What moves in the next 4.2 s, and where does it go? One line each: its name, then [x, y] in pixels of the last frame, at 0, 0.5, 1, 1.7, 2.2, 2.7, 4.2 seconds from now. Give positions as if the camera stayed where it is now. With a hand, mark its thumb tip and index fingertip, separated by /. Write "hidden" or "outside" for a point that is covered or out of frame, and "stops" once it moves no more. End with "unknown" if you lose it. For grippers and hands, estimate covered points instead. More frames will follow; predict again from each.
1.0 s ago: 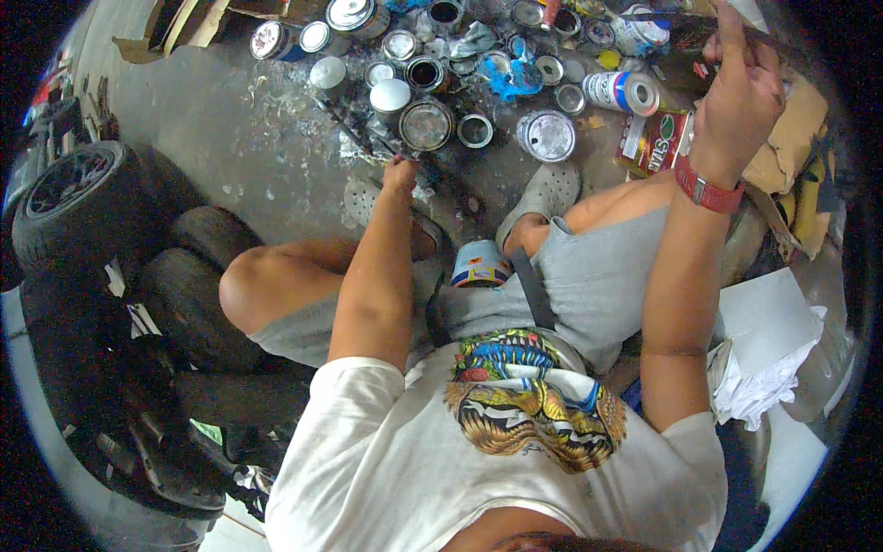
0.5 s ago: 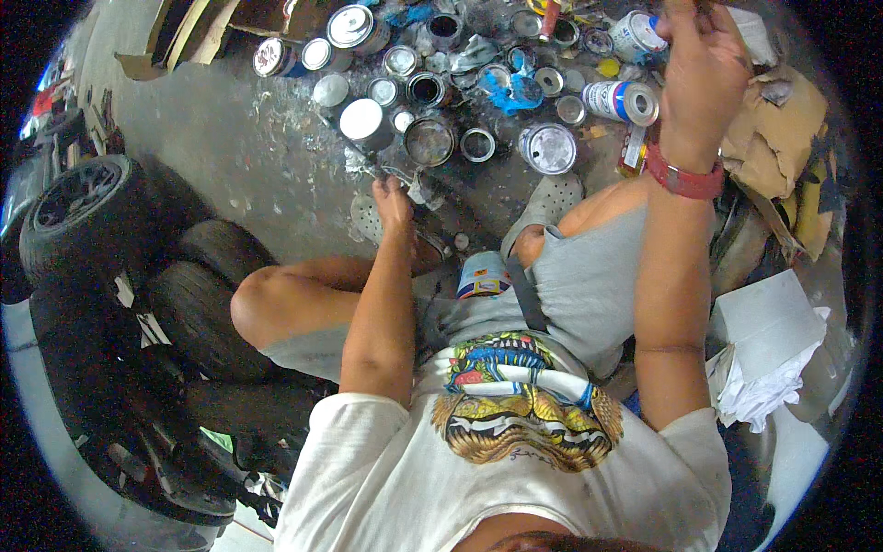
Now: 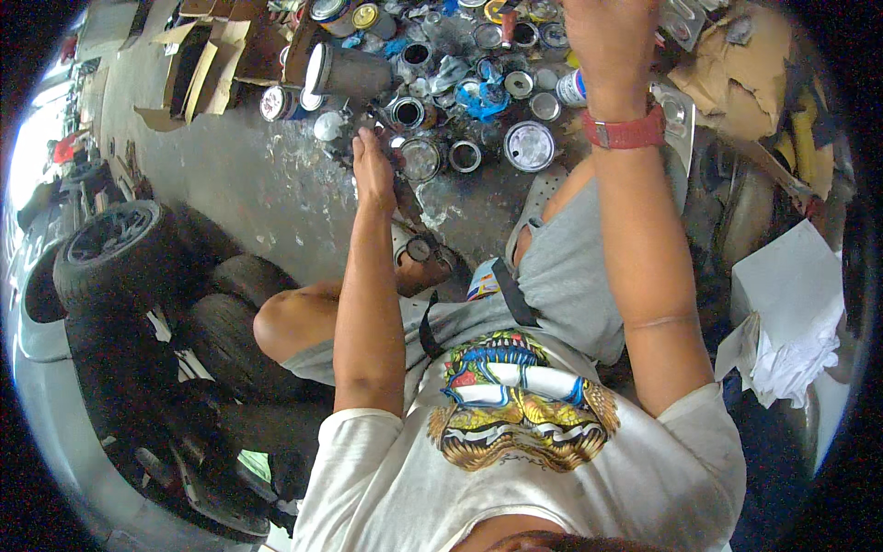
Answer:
paint spray gun with white-lidded cup: [360, 119] [389, 88] [396, 77] [292, 187] [297, 196] [318, 185] [306, 168]
left hand: [363, 127]/[383, 130] [384, 96]/[402, 108] [388, 87]/[403, 100] [304, 184]/[311, 186] [310, 196]/[304, 199] [336, 188]/[316, 197] [350, 77]/[315, 49]

